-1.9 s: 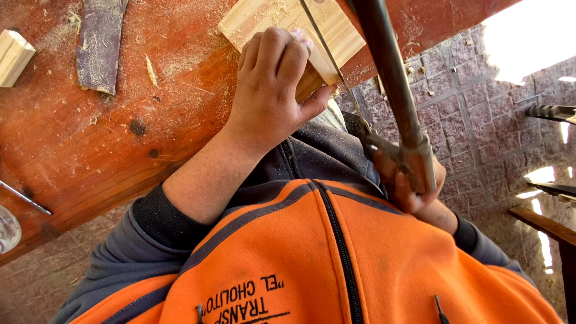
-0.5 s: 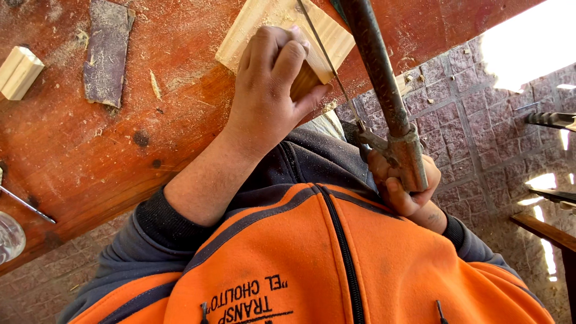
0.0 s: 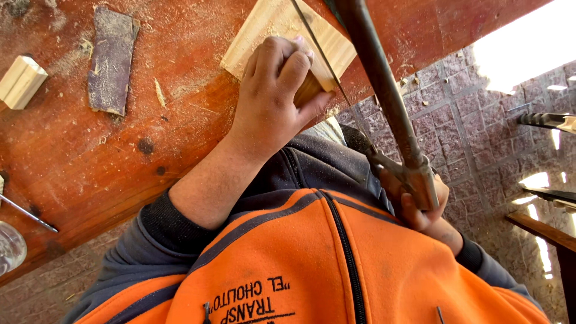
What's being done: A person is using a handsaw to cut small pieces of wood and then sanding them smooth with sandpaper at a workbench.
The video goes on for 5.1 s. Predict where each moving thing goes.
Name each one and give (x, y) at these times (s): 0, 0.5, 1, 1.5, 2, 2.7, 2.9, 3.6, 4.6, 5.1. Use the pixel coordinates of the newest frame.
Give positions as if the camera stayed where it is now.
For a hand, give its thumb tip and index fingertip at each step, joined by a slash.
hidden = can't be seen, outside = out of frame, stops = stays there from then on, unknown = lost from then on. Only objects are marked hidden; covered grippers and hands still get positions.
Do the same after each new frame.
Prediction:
metal hacksaw: (387, 95) (387, 89) (391, 87) (391, 75) (479, 75) (411, 72) (387, 76) (346, 80) (361, 83) (352, 77)
small thin wood block: (314, 76) (317, 70) (316, 71) (302, 63) (288, 75) (294, 75) (300, 75) (322, 81) (320, 77) (321, 73)
left hand: (333, 90)/(310, 61) (328, 85)/(312, 58) (324, 85)/(309, 57) (310, 80)/(293, 51) (290, 75)/(304, 66) (305, 92)/(286, 61) (315, 95)/(290, 60) (325, 45)/(336, 18) (301, 55)/(302, 72) (302, 74)/(299, 61)
right hand: (404, 196)/(393, 182) (415, 188)/(430, 200) (424, 203)/(434, 211) (427, 206)/(428, 211) (469, 215)/(458, 219) (429, 203)/(429, 210) (415, 201)/(420, 209) (392, 205)/(394, 204) (388, 176)/(398, 186) (385, 168)/(394, 180)

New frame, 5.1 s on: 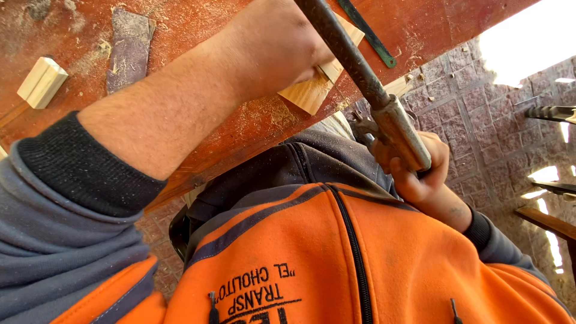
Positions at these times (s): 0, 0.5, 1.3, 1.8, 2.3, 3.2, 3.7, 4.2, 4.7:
metal hacksaw: (360, 72) (351, 61) (329, 68) (346, 67) (364, 64) (329, 69) (353, 62) (351, 66) (359, 59)
small thin wood block: (328, 70) (325, 71) (318, 77) (312, 67) (315, 65) (309, 70) (324, 74) stops
left hand: (310, 71)/(306, 59) (310, 75)/(351, 45) (321, 77)/(314, 61) (290, 58)/(295, 31) (291, 68)/(296, 49) (300, 62)/(304, 50) (316, 73)/(313, 64) (302, 65)/(304, 70) (308, 73)/(313, 65)
right hand: (394, 159)/(402, 171) (394, 152)/(406, 160) (399, 160)/(412, 171) (428, 161)/(441, 168) (426, 147)/(436, 165) (408, 152)/(418, 164) (419, 136)/(422, 155) (403, 132)/(412, 150) (404, 123)/(416, 143)

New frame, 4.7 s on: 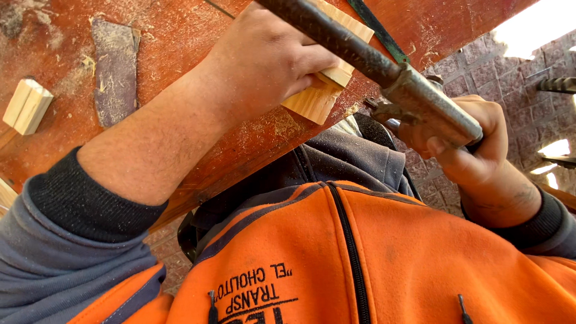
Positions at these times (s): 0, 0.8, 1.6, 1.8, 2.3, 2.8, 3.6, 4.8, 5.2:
metal hacksaw: (373, 65) (360, 89) (383, 82) (380, 81) (379, 90) (407, 80) (420, 86) (306, 57) (308, 50)
small thin wood block: (333, 75) (322, 85) (333, 80) (335, 80) (339, 84) (340, 80) (341, 81) (323, 82) (328, 80)
left hand: (314, 76)/(320, 69) (291, 66)/(302, 64) (286, 66)/(327, 66) (285, 66)/(330, 70) (301, 67)/(328, 70) (314, 74)/(325, 69) (305, 81)/(320, 72) (315, 57)/(316, 64) (312, 54)/(316, 62)
right hand: (428, 140)/(438, 156) (431, 157)/(433, 159) (434, 160)/(441, 158) (428, 155)/(442, 159) (434, 165)/(471, 172) (436, 151)/(445, 163) (454, 155)/(471, 170) (399, 134)/(405, 142) (399, 137)/(413, 146)

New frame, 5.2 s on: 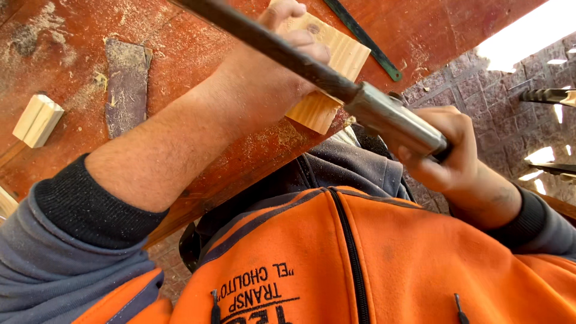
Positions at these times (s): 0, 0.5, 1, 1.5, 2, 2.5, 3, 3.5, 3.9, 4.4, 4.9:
metal hacksaw: (311, 70) (313, 68) (317, 71) (320, 72) (319, 74) (328, 73) (347, 77) (354, 71) (374, 75) (516, 57) (461, 67)
small thin wood block: (328, 96) (328, 96) (326, 95) (324, 94) (324, 96) (325, 93) (328, 91) (327, 91) (326, 94) (315, 56) (297, 76)
left hand: (314, 73)/(317, 81) (330, 76)/(316, 83) (305, 70)/(310, 81) (307, 69)/(308, 78) (307, 72)/(310, 81) (306, 71)/(317, 81) (305, 77)/(327, 82) (296, 81)/(320, 81) (303, 110)/(320, 71) (296, 65)/(318, 67) (285, 108)/(318, 58)
right hand: (396, 148)/(409, 156) (399, 154)/(406, 162) (412, 160)/(417, 164) (443, 180)/(445, 184) (441, 183)/(439, 185) (451, 183)/(453, 191) (460, 191)/(464, 201) (498, 187)/(502, 197) (504, 208)/(504, 209) (527, 197)/(525, 201) (493, 200)/(488, 200)

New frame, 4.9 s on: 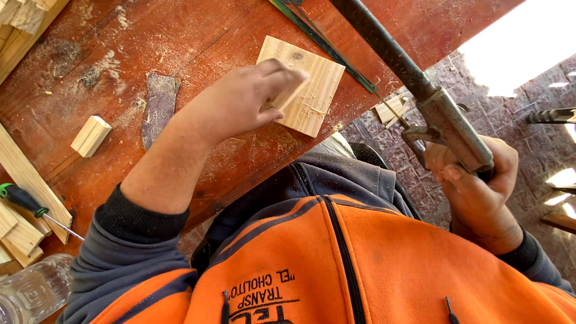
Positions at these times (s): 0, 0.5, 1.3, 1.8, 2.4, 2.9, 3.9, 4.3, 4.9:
metal hacksaw: (405, 70) (390, 71) (384, 74) (348, 87) (347, 92) (347, 89) (335, 55) (333, 57) (356, 84)
small thin wood block: (288, 92) (286, 78) (293, 97) (295, 98) (295, 99) (293, 100) (296, 99) (295, 102) (289, 97)
left hand: (280, 118)/(304, 77) (281, 110)/(286, 76) (308, 121)/(288, 80) (307, 112)/(289, 87) (308, 111)/(288, 90) (307, 110)/(288, 94) (311, 114)/(286, 93) (308, 113)/(285, 96) (298, 103)/(275, 90)
right hand: (448, 171)/(450, 177) (438, 172)/(439, 177) (420, 175)/(425, 184) (391, 180)/(395, 188) (384, 175)/(390, 190) (363, 149)/(373, 171) (362, 137)/(371, 153) (351, 131)/(364, 151) (383, 162)/(395, 185)

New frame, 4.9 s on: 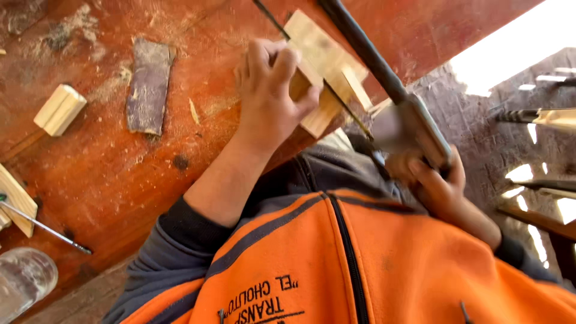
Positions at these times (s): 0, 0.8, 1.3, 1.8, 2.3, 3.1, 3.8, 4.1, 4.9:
metal hacksaw: (378, 72) (388, 25) outside (406, 3) stops
small thin wood block: (306, 81) (283, 75) (300, 73) (283, 65) (269, 59) (170, 130) (182, 131) (184, 118) (187, 145)
square wooden board: (312, 74) (292, 61) stops
worn sandpaper strip: (149, 86) (149, 86) (149, 86) (149, 86) (154, 77) (183, 127) (190, 129) (192, 128) (197, 124)
left hand: (313, 87)/(293, 71) (276, 99)/(284, 62) (313, 93)/(297, 65) (297, 95)/(266, 59) (182, 109)/(154, 71) (193, 176)/(167, 117) (197, 173)/(167, 106) stops
right hand: (413, 160)/(419, 183) (431, 110)/(442, 111) (421, 52)/(443, 67) (365, 58)/(370, 62) (263, 82)/(271, 50) (178, 126)/(157, 127) (193, 150)/(173, 132) (194, 137)/(177, 119) (199, 170)/(182, 147)

